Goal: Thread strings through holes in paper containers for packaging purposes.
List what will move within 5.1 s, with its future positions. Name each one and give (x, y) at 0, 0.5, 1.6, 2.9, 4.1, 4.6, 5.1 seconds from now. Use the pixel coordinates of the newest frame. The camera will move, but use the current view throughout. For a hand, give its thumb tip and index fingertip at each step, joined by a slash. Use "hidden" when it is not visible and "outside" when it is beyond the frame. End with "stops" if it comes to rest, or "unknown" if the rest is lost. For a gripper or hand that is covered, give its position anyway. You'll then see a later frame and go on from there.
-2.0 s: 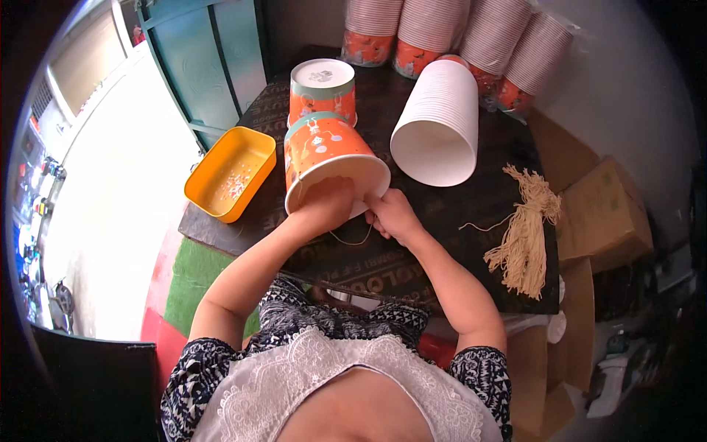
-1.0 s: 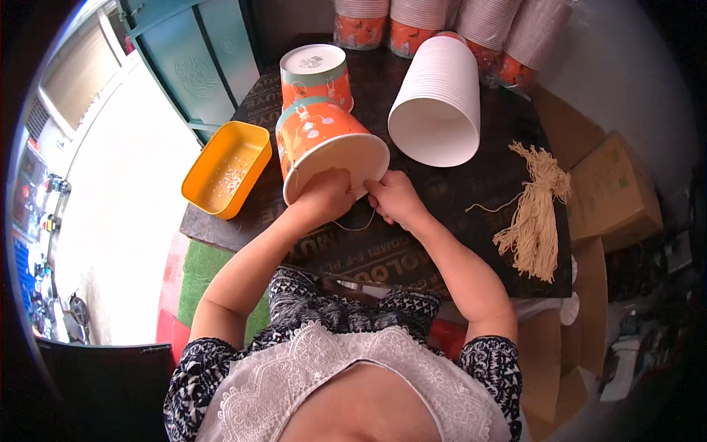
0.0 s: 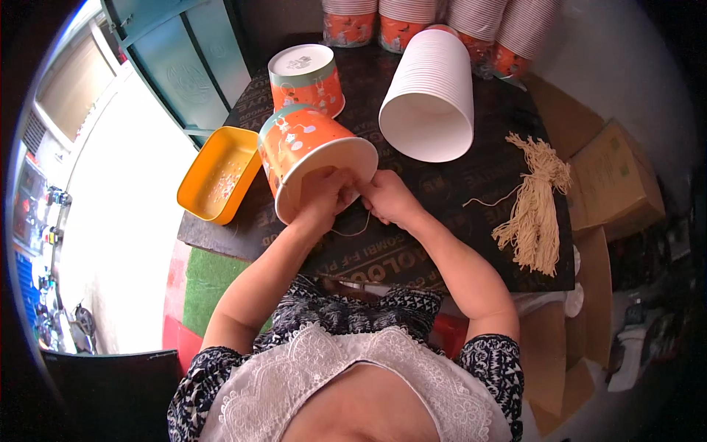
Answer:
orange patterned paper bucket: (314, 156) (313, 155) (315, 152) (313, 151) (310, 150) (316, 145) (326, 139)
beige string: (351, 235) (355, 230) (338, 220) (351, 221) (347, 191) (350, 195) (353, 199)
left hand: (349, 170)/(349, 188) (360, 183)/(356, 179) (329, 229)/(349, 215) (340, 184)/(337, 177) (342, 180)/(338, 182) (348, 181)/(346, 177) (353, 177)/(353, 172)
right hand: (356, 182)/(361, 197) (359, 183)/(365, 199) (358, 186)/(364, 199) (355, 187)/(360, 200) (361, 195)/(360, 195) stops

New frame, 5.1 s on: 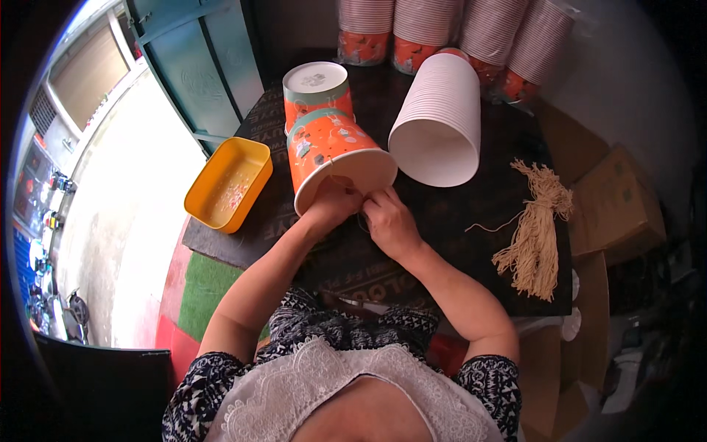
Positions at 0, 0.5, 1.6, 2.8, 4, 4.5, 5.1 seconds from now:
beige string: (359, 218) (355, 217) (338, 232) (349, 226) (345, 204) (343, 201) (347, 197)
left hand: (361, 197)/(361, 191) (356, 198)/(357, 203) (358, 206)/(356, 210) (355, 202)/(356, 205) (346, 193)/(351, 193) (354, 201)/(355, 191) (358, 201)/(357, 188)
right hand: (370, 212)/(369, 209) (365, 216)/(366, 213) (358, 252)/(344, 246) (362, 208)/(362, 204) (367, 205)/(369, 208) (366, 209)/(365, 209) (351, 217)/(356, 207)

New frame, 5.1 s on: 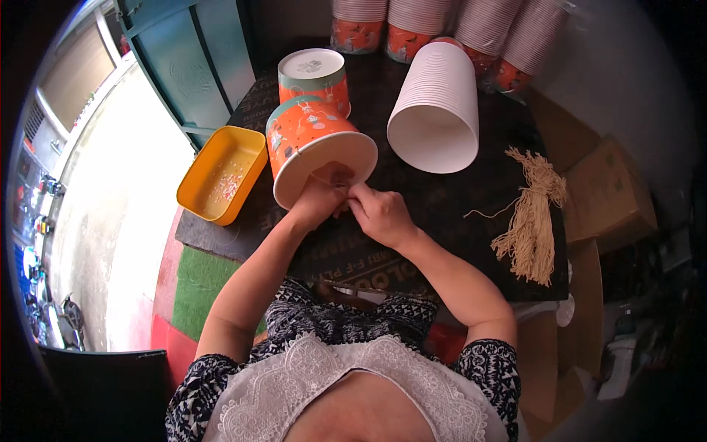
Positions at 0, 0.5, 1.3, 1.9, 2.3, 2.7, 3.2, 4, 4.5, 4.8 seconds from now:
beige string: (340, 186) (313, 227) (330, 224) (325, 224) (324, 224) (325, 223) (323, 225) (328, 211) (328, 210) (335, 197)
left hand: (351, 189)/(350, 176) (346, 192)/(349, 178) (343, 185)/(344, 175) (342, 190)/(340, 185) (340, 191)/(338, 186) (343, 191)/(340, 187) (338, 192)/(336, 188) (330, 180)/(332, 184) (336, 183)/(340, 191) (338, 180)/(340, 187)
right hand: (345, 205)/(351, 195) (362, 194)/(366, 194) (359, 185)/(354, 176) (360, 190)/(354, 179) (362, 192)/(357, 182) (358, 194)/(353, 181) (355, 196)/(357, 190) (358, 211)/(360, 210) (358, 209)/(356, 206) (359, 208)/(355, 204)

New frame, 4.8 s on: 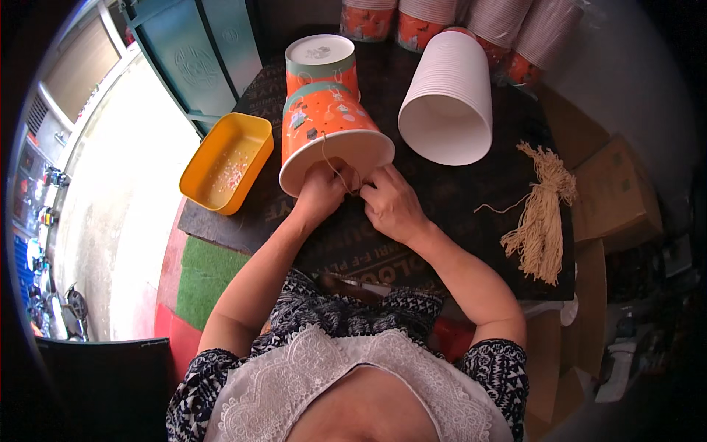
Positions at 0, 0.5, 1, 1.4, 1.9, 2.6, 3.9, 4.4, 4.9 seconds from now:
beige string: (346, 187) (347, 188) (348, 181) (350, 179) (349, 205) (357, 205) (356, 200) (358, 198) (357, 193)
left hand: (349, 169)/(351, 176) (350, 189)/(350, 185) (351, 191)/(354, 186) (354, 185)/(354, 180) (355, 178)/(352, 180) (374, 176)/(372, 179) (364, 171)/(368, 169) (366, 177)/(371, 179) (362, 185)/(360, 182)
right hand: (370, 199)/(366, 195) (371, 196)/(367, 189) (368, 195)/(367, 188) (365, 188)/(366, 185) (398, 177)/(393, 181) (378, 180)/(380, 171) (372, 179)/(376, 177) stops

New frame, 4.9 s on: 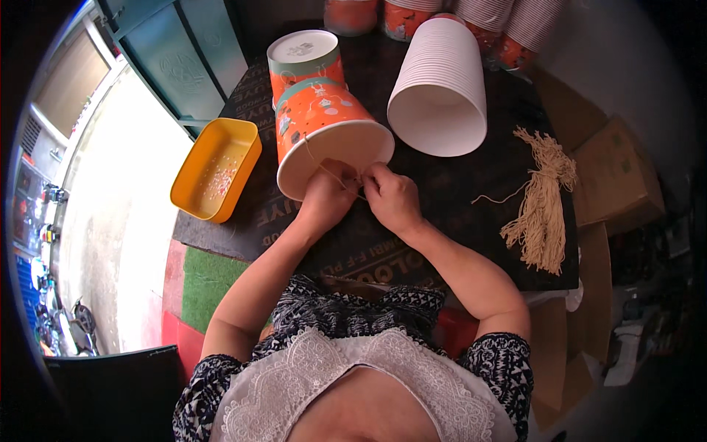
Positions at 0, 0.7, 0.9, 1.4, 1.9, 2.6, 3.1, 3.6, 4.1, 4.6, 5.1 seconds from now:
beige string: (349, 190) (351, 187) (350, 187) (348, 188) (348, 188) (350, 184) (351, 182) (346, 188) (338, 177) (364, 218) (345, 212)
left hand: (354, 182)/(352, 179) (356, 185)/(351, 183) (356, 185)/(351, 182) (351, 182)/(349, 181) (350, 178)/(348, 179) (351, 179)/(349, 178) (349, 175)/(346, 174) (341, 173)/(338, 175) (340, 183)/(337, 179) (264, 174)/(271, 187) (302, 144)/(292, 117)
right hand: (365, 176)/(370, 176) (366, 178)/(369, 176) (364, 179)/(368, 178) (362, 182)/(367, 180) (363, 178)/(363, 178) (367, 176)/(369, 174) (374, 185)/(377, 185) (367, 189)/(371, 190) (359, 196)/(376, 200) (378, 161)/(391, 173) (398, 152)/(396, 141)

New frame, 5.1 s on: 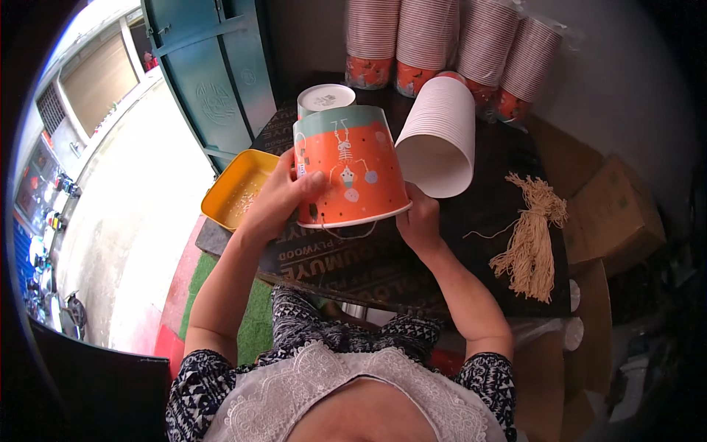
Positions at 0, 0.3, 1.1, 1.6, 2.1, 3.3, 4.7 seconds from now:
orange patterned paper bucket: (348, 167) (338, 137) (331, 134) (299, 128) (312, 133) (254, 72) (328, 89)
beige string: (351, 238) (367, 221) (335, 188) (337, 203) (341, 231) hidden hidden
left hand: (323, 172)/(316, 154) (309, 134)/(328, 139) (303, 142)/(322, 138) (263, 138)/(286, 130) (265, 149)/(288, 138) (246, 89)/(220, 73) (321, 99)/(298, 73)
right hand: (398, 190)/(397, 181) (412, 176)/(409, 169) (327, 186)/(334, 189) (353, 202)/(355, 205) (363, 154)/(368, 167) (397, 177)/(397, 169) (376, 200)/(378, 205)

